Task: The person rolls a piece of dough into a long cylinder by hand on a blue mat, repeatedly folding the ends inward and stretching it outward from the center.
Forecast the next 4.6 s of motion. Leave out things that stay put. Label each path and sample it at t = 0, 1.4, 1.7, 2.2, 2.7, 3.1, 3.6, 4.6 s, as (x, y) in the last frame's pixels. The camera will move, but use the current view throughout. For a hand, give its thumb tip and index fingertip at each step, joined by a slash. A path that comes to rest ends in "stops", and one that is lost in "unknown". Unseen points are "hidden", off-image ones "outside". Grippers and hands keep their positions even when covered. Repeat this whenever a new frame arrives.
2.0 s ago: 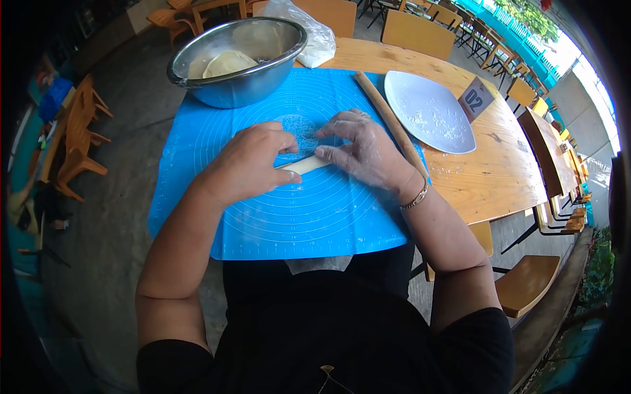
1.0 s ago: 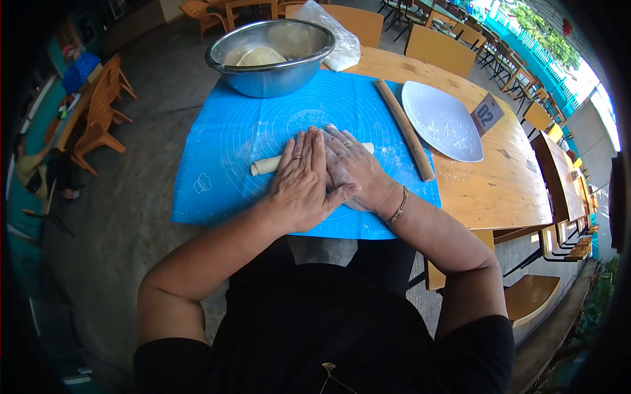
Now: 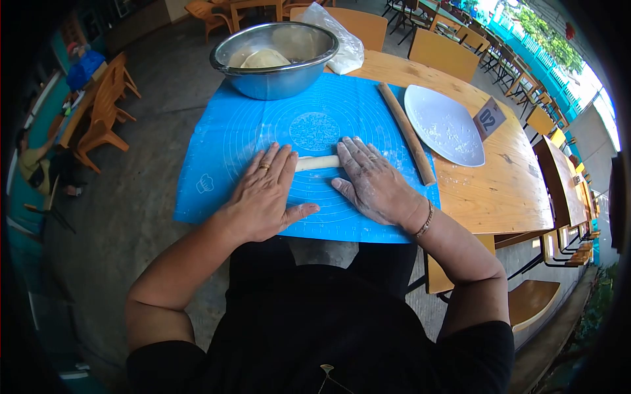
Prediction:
long roll of pale dough: (314, 163) (320, 163) (317, 163) (320, 152) (315, 138) (313, 137) (316, 134) (309, 123)
left hand: (313, 205)/(288, 150) (337, 185)/(309, 134) (356, 223)/(330, 156) (348, 197)/(318, 138) (324, 162)/(295, 115) (317, 177)/(293, 122) (329, 179)/(305, 119) (272, 129)/(274, 121)
right hand: (336, 180)/(344, 143) (341, 167)/(350, 131) (335, 198)/(342, 155) (343, 171)/(353, 130) (331, 146)/(345, 116) (331, 163)/(342, 123) (325, 160)/(338, 120) (339, 120)/(341, 117)

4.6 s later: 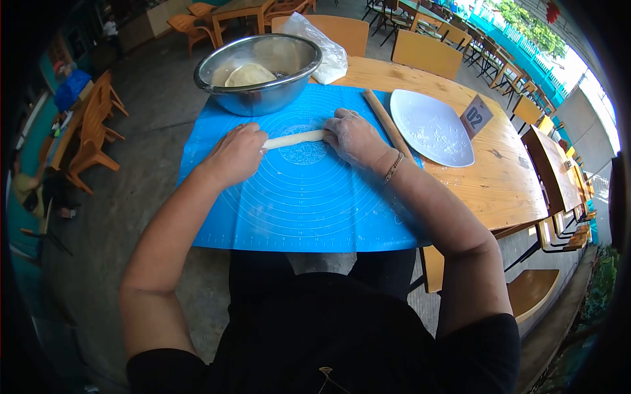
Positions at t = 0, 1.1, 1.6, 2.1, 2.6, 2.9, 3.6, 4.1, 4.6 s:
long roll of pale dough: (297, 138) (319, 197) (318, 182) (319, 176) (313, 158) (310, 150) (309, 137) (310, 137) (307, 122)
left hand: (261, 146)/(263, 138) (349, 244)/(322, 183) (346, 202)/(312, 155) (339, 227)/(311, 166) unknown
right hand: (326, 132)/(329, 128) (328, 223)/(328, 182) (327, 185)/(329, 150) (335, 197)/(344, 155) (324, 153)/(336, 124) (328, 134)/(336, 114) (324, 137)/(341, 111) (332, 176)/(348, 135) (317, 128)/(337, 105)

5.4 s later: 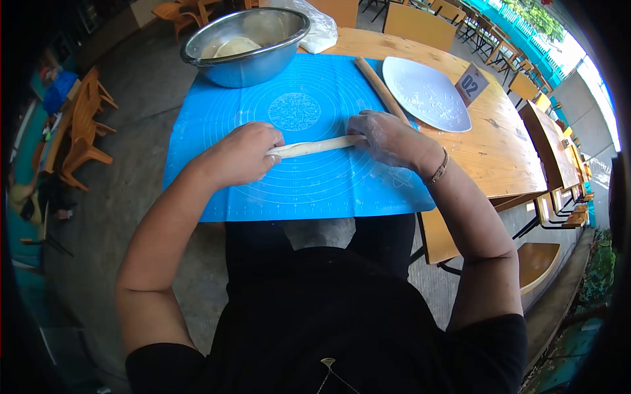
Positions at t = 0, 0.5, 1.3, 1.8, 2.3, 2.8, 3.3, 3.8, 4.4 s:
long roll of pale dough: (314, 147) (314, 148) (302, 119) (307, 108) (307, 115) (314, 146) (318, 141) (309, 123) (309, 110)
left hand: (280, 154)/(280, 146) (341, 204)/(321, 145) (316, 134)/(291, 94) (296, 98)/(289, 89) (271, 122)/(268, 116) (275, 162)/(272, 143) (338, 194)/(309, 129) (326, 141)/(294, 99) (301, 94)/(287, 86)
right hand: (354, 138)/(354, 132) (330, 184)/(335, 143) (310, 111)/(324, 85) (314, 81)/(322, 75) (343, 108)/(346, 106) (356, 153)/(353, 132) (326, 185)/(340, 135) (317, 126)/(333, 94) (317, 88)/(333, 76)

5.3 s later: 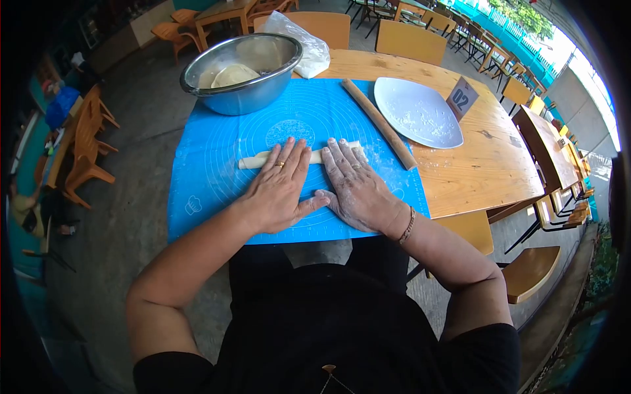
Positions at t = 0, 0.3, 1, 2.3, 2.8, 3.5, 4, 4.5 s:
long roll of pale dough: (304, 158) (302, 140) (308, 133) (292, 125) (291, 141) (309, 177) stops
left hand: (326, 200)/(305, 146) (324, 150)/(299, 109) (290, 184)/(277, 136) (278, 171)/(242, 123) (261, 149)/(260, 126) (267, 187)/(262, 177) (262, 191)/(257, 179) (259, 190)/(258, 173)
right hand: (320, 191)/(328, 147) (307, 136)/(319, 106) (337, 173)/(345, 140) (275, 135)/(285, 112) (288, 144)/(285, 127) (362, 162)/(351, 149) (262, 202)/(263, 165) (280, 195)/(279, 178)

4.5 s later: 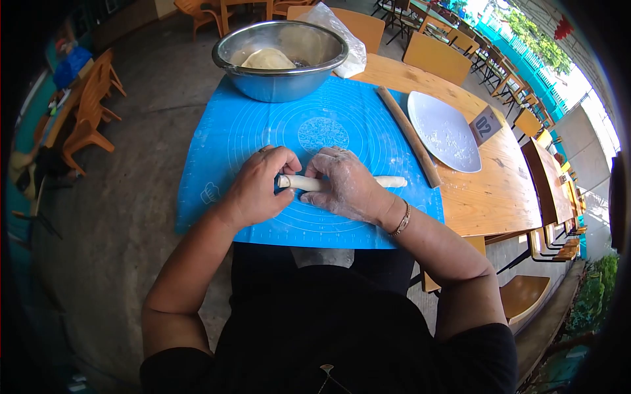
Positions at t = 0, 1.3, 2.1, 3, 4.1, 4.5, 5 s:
long roll of pale dough: (341, 183) (346, 185) (348, 185) (356, 188) (354, 189) stops
left hand: (289, 187)/(292, 169) (300, 198)/(294, 192) (312, 197)/(314, 184) (330, 194)/(333, 182) (331, 199)/(341, 184) (320, 194)/(333, 174) (316, 190)/(327, 168)
right hand: (310, 195)/(312, 177) (321, 199)/(319, 184) (328, 196)/(323, 182) (366, 191)/(359, 178) (374, 196)/(370, 177) (381, 191)/(375, 175) (385, 190)/(379, 176)

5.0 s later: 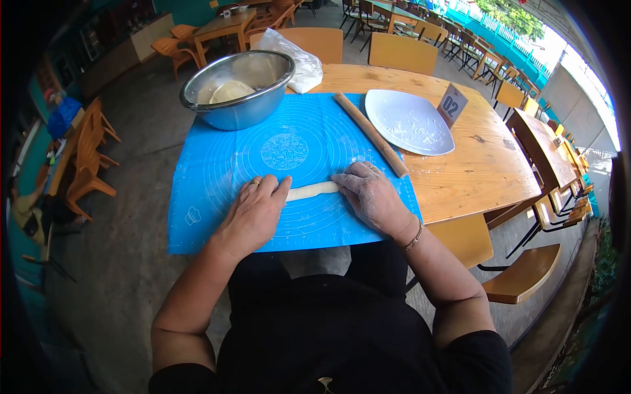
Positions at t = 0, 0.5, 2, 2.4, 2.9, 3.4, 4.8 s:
long roll of pale dough: (311, 190) (308, 191) (309, 191) (310, 191) (307, 191) (306, 191) (299, 200)
right hand: (344, 188)/(336, 176) (348, 187)/(339, 174) (348, 191)/(344, 175) (346, 193)/(344, 176) (344, 194)/(345, 176) (345, 192)/(344, 177) (297, 201)/(294, 181)

